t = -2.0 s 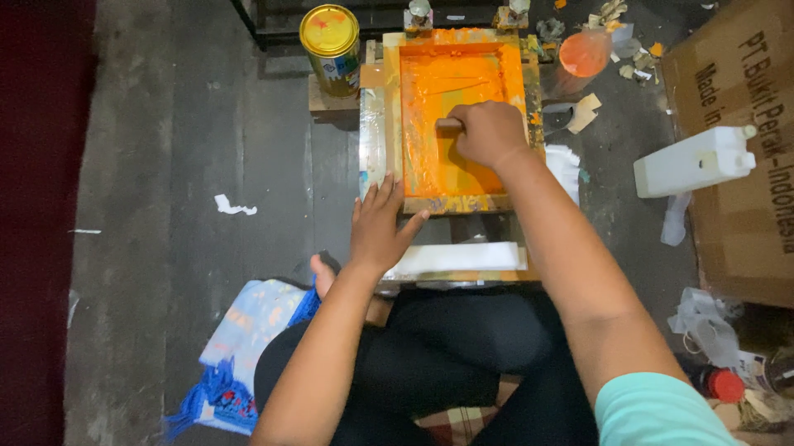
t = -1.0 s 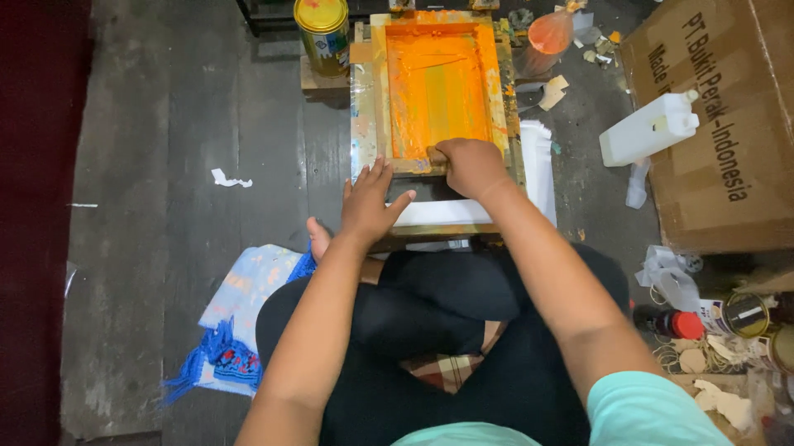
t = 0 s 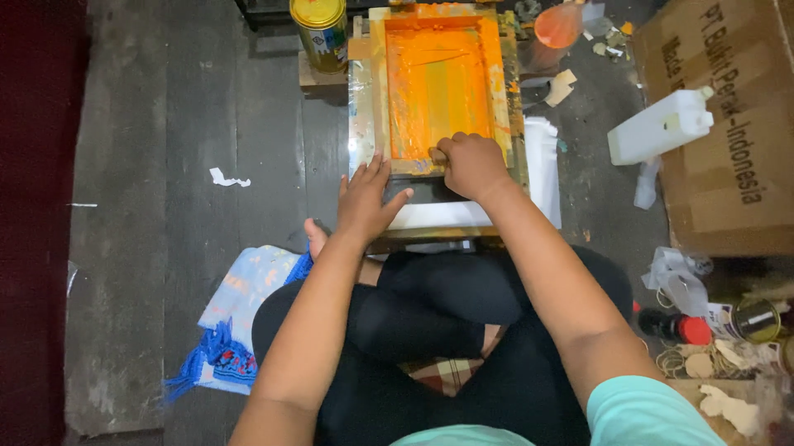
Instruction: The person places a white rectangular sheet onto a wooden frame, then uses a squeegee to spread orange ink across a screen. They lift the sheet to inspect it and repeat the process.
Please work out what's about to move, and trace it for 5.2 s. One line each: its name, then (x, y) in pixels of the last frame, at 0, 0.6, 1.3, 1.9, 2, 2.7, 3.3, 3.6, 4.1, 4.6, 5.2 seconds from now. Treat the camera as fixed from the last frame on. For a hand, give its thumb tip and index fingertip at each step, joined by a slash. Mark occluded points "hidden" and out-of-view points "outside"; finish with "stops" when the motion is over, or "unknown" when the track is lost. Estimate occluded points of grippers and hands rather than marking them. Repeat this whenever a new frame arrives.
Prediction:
wooden squeegee: (449, 155) (451, 111) (448, 153) (449, 123) (445, 103) (455, 155) (449, 105) (439, 109) (448, 154) (446, 103) (450, 153)
right hand: (453, 169)/(442, 150) (459, 120)/(452, 117) (456, 160)/(441, 145) (459, 133)/(447, 120) (455, 109)/(444, 96) (461, 166)/(448, 146) (458, 107)/(449, 98) (444, 125)/(430, 99) (458, 166)/(439, 145) (459, 114)/(443, 99) (458, 160)/(442, 147)

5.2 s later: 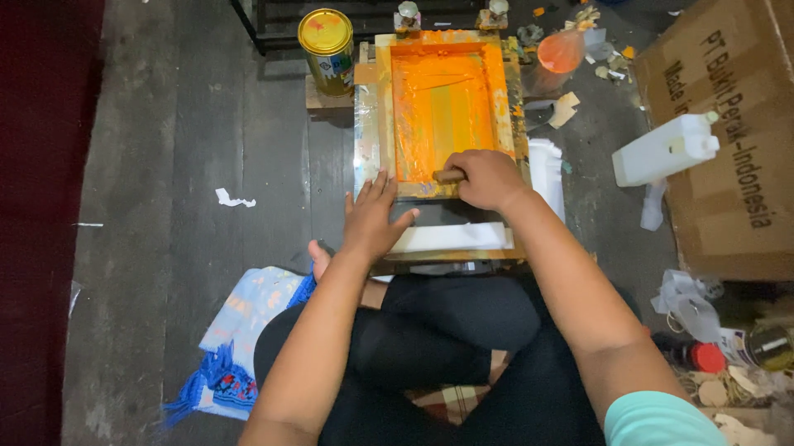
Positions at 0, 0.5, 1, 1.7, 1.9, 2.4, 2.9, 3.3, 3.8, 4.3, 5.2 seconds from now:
wooden squeegee: (455, 176) (456, 150) (449, 140) (457, 169) (454, 138) (449, 149) (455, 175) (446, 126) (452, 170) (453, 172) (452, 177)
right hand: (463, 183)/(447, 169) (463, 159)/(452, 146) (455, 156)/(445, 134) (461, 178)/(455, 170) (462, 143)/(458, 143) (455, 171)/(443, 143) (461, 189)/(446, 170) (452, 133)/(444, 128) (454, 186)/(441, 164) stops

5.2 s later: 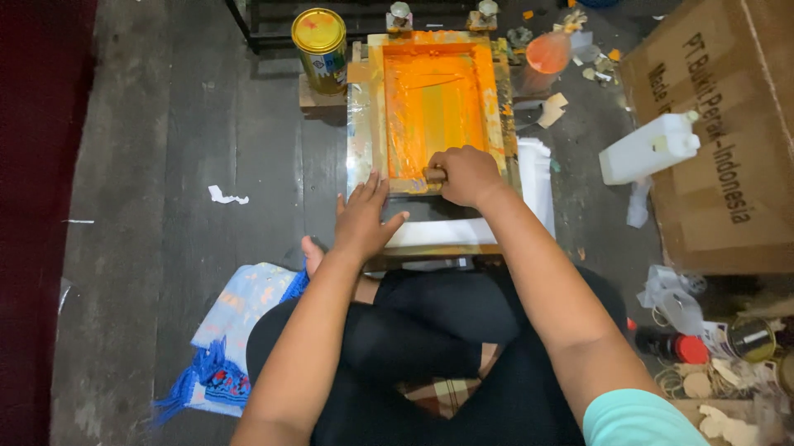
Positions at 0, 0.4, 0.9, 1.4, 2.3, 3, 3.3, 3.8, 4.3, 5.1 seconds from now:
wooden squeegee: (444, 175) (443, 170) (438, 131) (450, 176) (491, 172) (487, 168) (485, 169) (500, 140) (512, 112) (510, 114)
wooden printing screen with orange ink: (435, 113) (435, 113) (435, 113) (435, 113) (435, 113) (436, 113) (437, 113) (439, 102) (440, 85) (440, 89)
left hand: (407, 215)/(387, 180) (409, 216)/(389, 184) (411, 200)/(389, 168) (409, 217)/(387, 183) (402, 206)/(383, 180) (394, 204)/(378, 184) (394, 202)/(379, 183) (362, 187)/(367, 171) (430, 207)/(430, 192) (421, 212)/(421, 205)
right hand: (447, 185)/(433, 164) (444, 182)/(431, 166) (441, 148)/(432, 124) (466, 186)/(443, 167) (497, 197)/(489, 169) (473, 195)/(472, 149) (469, 193)/(464, 158) (471, 177)/(471, 157) (478, 146)/(485, 119) (474, 151)/(482, 125)

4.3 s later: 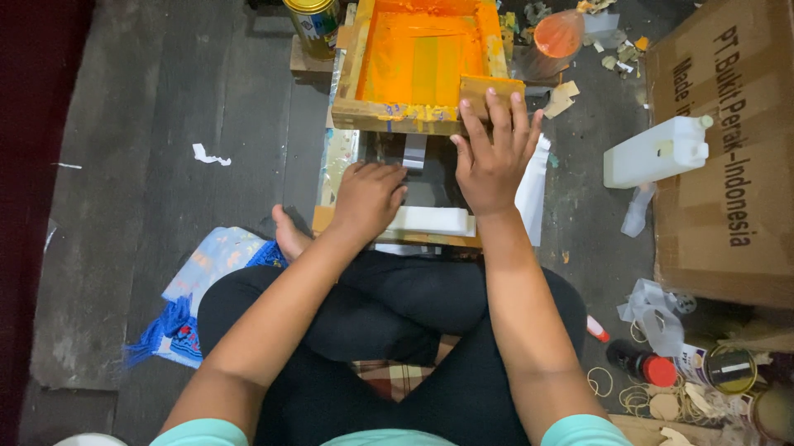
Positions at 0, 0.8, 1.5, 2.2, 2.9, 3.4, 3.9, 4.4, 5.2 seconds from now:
wooden squeegee: (491, 97) (490, 98) (473, 140) (458, 145) stops
wooden printing screen with orange ink: (423, 59) (422, 63) (423, 85) stops
translucent white rectangular sheet: (416, 149) (409, 155) (398, 165) (420, 150) (433, 177) (414, 167) (383, 156) (371, 149) (371, 148)
left hand: (404, 189)/(407, 173) (397, 194)/(398, 186) (326, 168)/(326, 162) (352, 164)/(352, 155) (372, 178)/(370, 169) (349, 164)/(348, 154) (321, 152)/(320, 142) (307, 148)/(307, 141) (305, 142)/(313, 131)
right hand: (456, 131)/(462, 102) (450, 136)/(459, 109) (447, 176)/(447, 148) (403, 169)/(410, 134) (396, 173)/(391, 163) (419, 163)/(416, 154) (428, 157)/(425, 145) (442, 148)/(437, 139) (438, 152)/(435, 140)

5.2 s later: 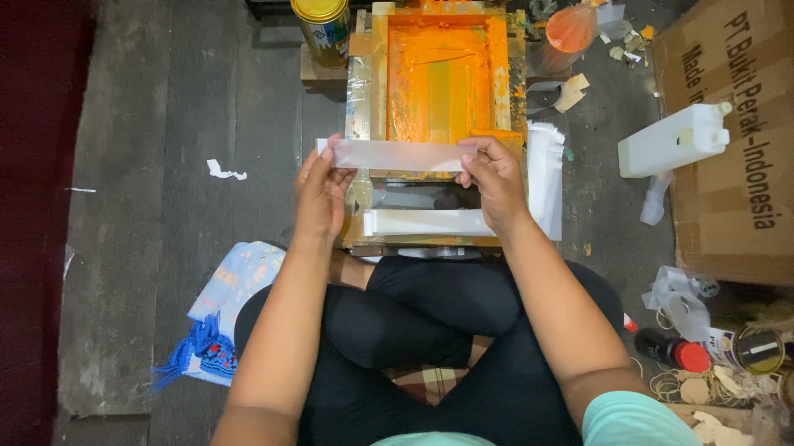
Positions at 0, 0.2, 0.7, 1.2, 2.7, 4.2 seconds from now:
translucent white rectangular sheet: (397, 155) (391, 158) (367, 184) (373, 179) (421, 157) (421, 149)
left hand: (330, 153)/(336, 141) (363, 162)/(369, 141) (415, 192)/(412, 170) (404, 182)/(401, 167) (355, 159)/(351, 148) (348, 159)/(339, 158)
right hand: (464, 155)/(458, 142) (460, 160)/(454, 147) (427, 187)/(424, 170) (436, 182)/(435, 169) (470, 154)/(474, 146) (489, 146)/(491, 150)

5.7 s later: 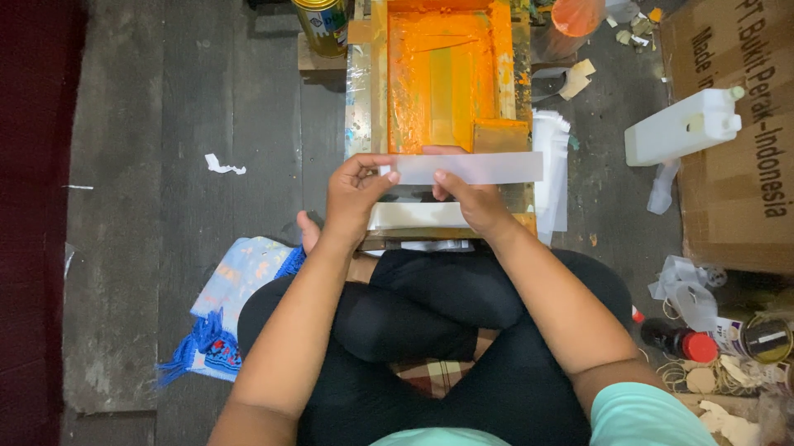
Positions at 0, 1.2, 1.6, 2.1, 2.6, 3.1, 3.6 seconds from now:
translucent white rectangular sheet: (462, 168) (470, 179) (460, 176) (444, 170) (425, 167) (398, 157) (396, 158)
left hand: (398, 176)/(389, 158) (410, 188)/(403, 173) (393, 181)/(389, 164) (377, 178)/(372, 161) (355, 171)/(349, 148) (331, 163)/(321, 141) (344, 151)/(354, 130)
right hand: (436, 176)/(426, 164) (427, 181)/(415, 164) (435, 175)/(422, 159) (447, 167)/(432, 152) (447, 167)/(435, 148) (462, 156)/(452, 137) (464, 157)/(453, 139)

